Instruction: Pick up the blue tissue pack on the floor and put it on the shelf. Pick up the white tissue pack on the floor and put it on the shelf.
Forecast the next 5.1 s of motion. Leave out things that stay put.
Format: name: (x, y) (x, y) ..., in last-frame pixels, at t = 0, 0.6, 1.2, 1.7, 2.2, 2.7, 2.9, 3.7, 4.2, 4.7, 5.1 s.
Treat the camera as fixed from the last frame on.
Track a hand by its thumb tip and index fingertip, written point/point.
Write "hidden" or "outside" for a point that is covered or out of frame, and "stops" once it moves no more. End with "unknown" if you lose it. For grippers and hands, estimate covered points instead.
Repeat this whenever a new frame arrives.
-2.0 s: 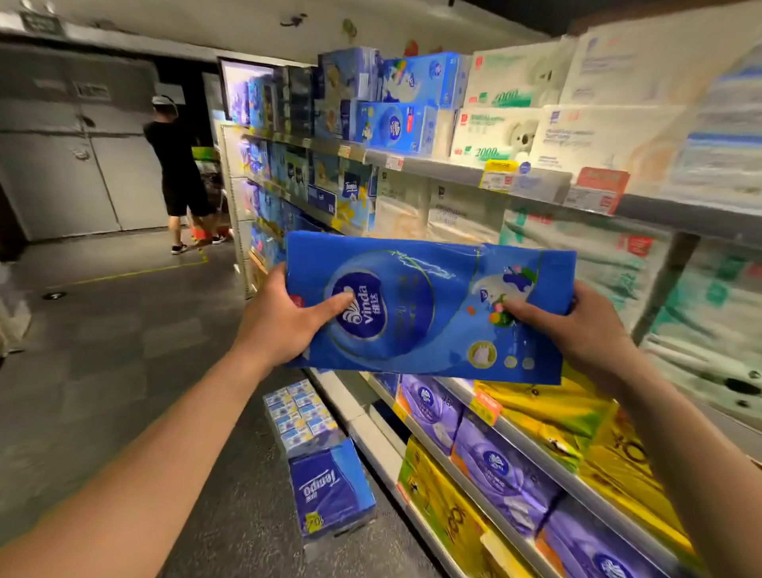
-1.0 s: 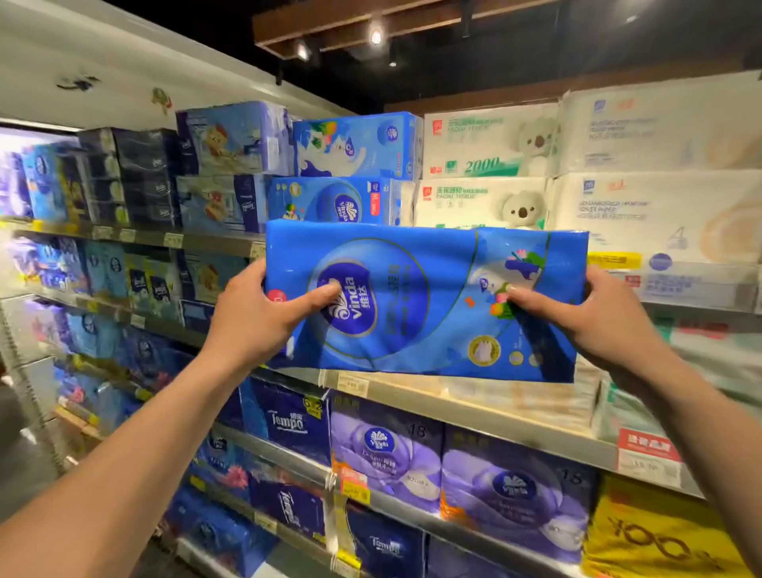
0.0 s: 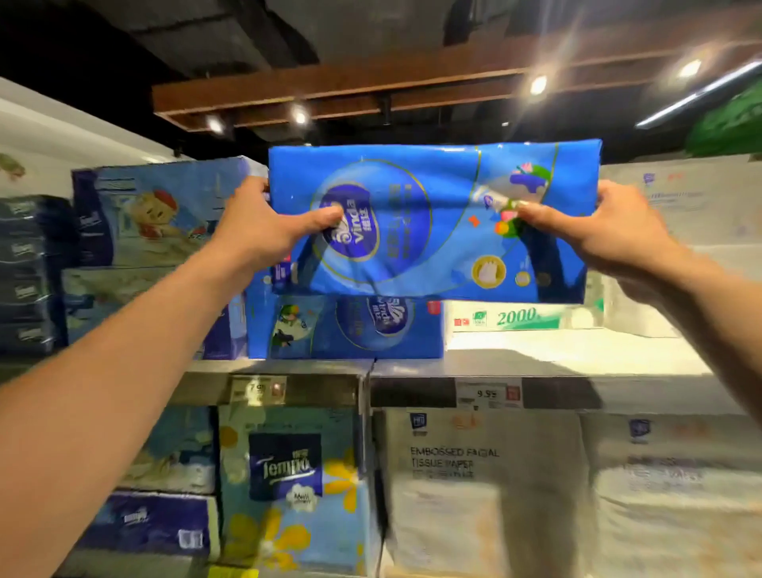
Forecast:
blue Vinda tissue pack: (433, 222) (387, 253) (384, 185) (384, 220) (379, 214) (379, 214) hidden hidden hidden hidden hidden
left hand: (339, 212)/(305, 194) (292, 248)/(260, 213) (295, 190)/(260, 167) (306, 214)/(285, 167) (328, 278)/(313, 229) (659, 501)/(610, 393) outside unknown
right hand: (519, 207)/(525, 203) (431, 242)/(438, 234) (417, 172)/(425, 161) (406, 204)/(419, 202) (430, 244)/(474, 214) (725, 490)/outside outside unknown

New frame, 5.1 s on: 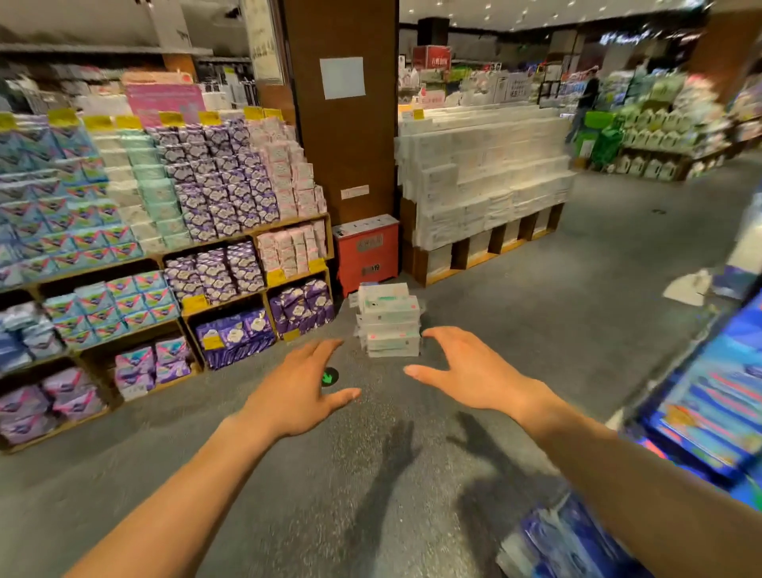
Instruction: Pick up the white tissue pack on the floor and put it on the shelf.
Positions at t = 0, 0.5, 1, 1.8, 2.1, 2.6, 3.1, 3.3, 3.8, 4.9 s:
white koala facial tissue pack: (389, 307) (389, 307) (389, 307) (389, 307) (391, 307) (390, 312) (384, 283) (376, 256) (354, 204) (165, 338)
left hand: (361, 391)/(342, 336) (374, 260)/(368, 241) (376, 229)/(371, 219) (378, 271)/(373, 265) (377, 305)/(370, 297) (374, 304)/(363, 307) (367, 276)/(357, 278) (359, 248)/(347, 249) (335, 197)/(320, 201) (163, 346)/(109, 391)
right hand: (407, 366)/(424, 328) (404, 250)/(415, 244) (403, 217)/(412, 220) (398, 268)/(407, 270) (403, 294)/(414, 296) (402, 303)/(406, 305) (396, 267)/(407, 277) (391, 243)/(402, 248) (372, 192)/(372, 191) (171, 285)/(163, 290)

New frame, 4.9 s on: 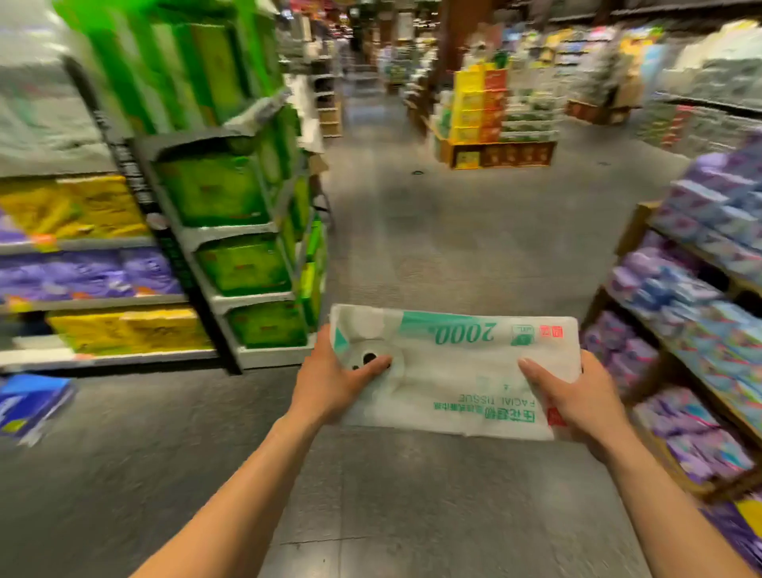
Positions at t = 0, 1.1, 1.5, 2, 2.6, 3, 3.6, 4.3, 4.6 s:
white koala facial tissue pack: (455, 372) outside outside outside outside outside outside outside outside
left hand: (388, 357)/(346, 324) outside outside outside outside outside outside outside outside
right hand: (520, 361)/(527, 358) (5, 196)/(20, 190) outside outside outside outside outside outside outside

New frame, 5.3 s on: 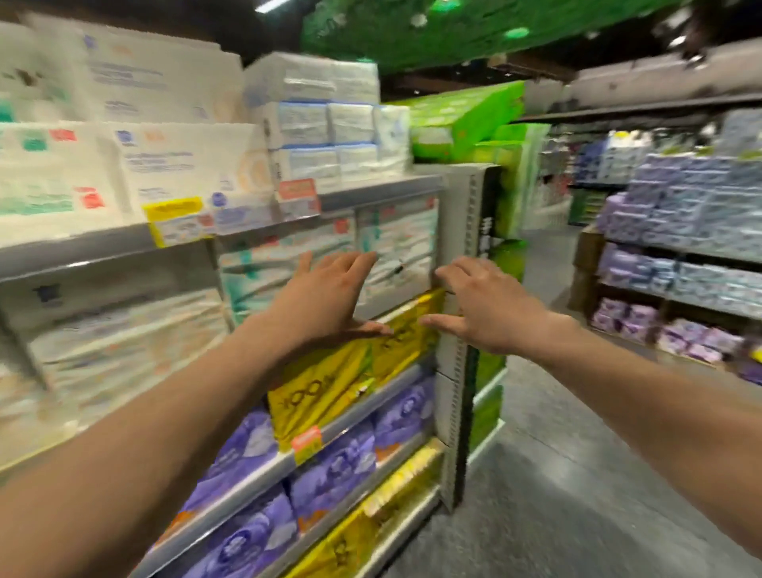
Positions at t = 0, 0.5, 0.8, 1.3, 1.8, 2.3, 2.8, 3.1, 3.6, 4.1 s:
left hand: (394, 332)/(378, 253) (760, 332)/(712, 265) outside outside outside outside outside outside outside outside
right hand: (414, 318)/(438, 275) outside outside outside outside outside outside outside outside outside

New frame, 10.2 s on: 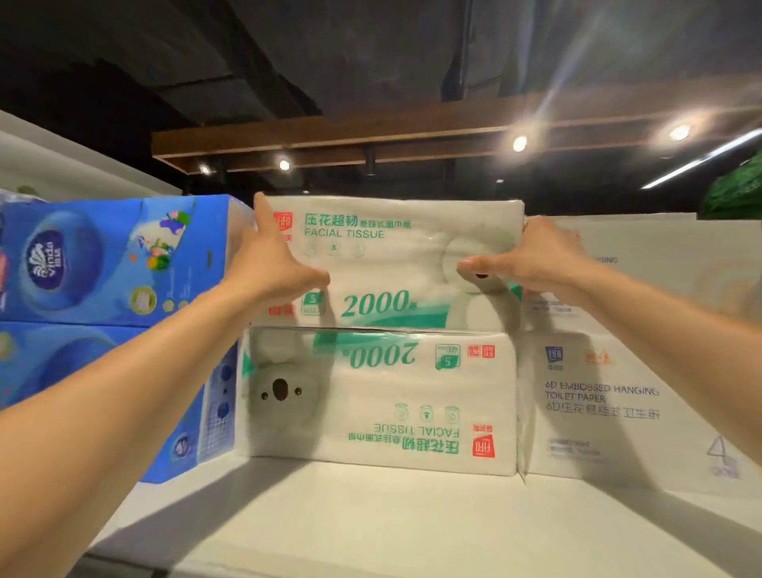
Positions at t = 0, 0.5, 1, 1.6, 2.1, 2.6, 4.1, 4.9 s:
white koala facial tissue pack: (391, 263) (374, 270) (212, 297) hidden hidden hidden hidden hidden
left hand: (337, 284)/(281, 204) (351, 318)/(321, 235) outside/(291, 460) unknown
right hand: (456, 263)/(488, 252) (450, 269)/(502, 243) outside/(389, 484) unknown

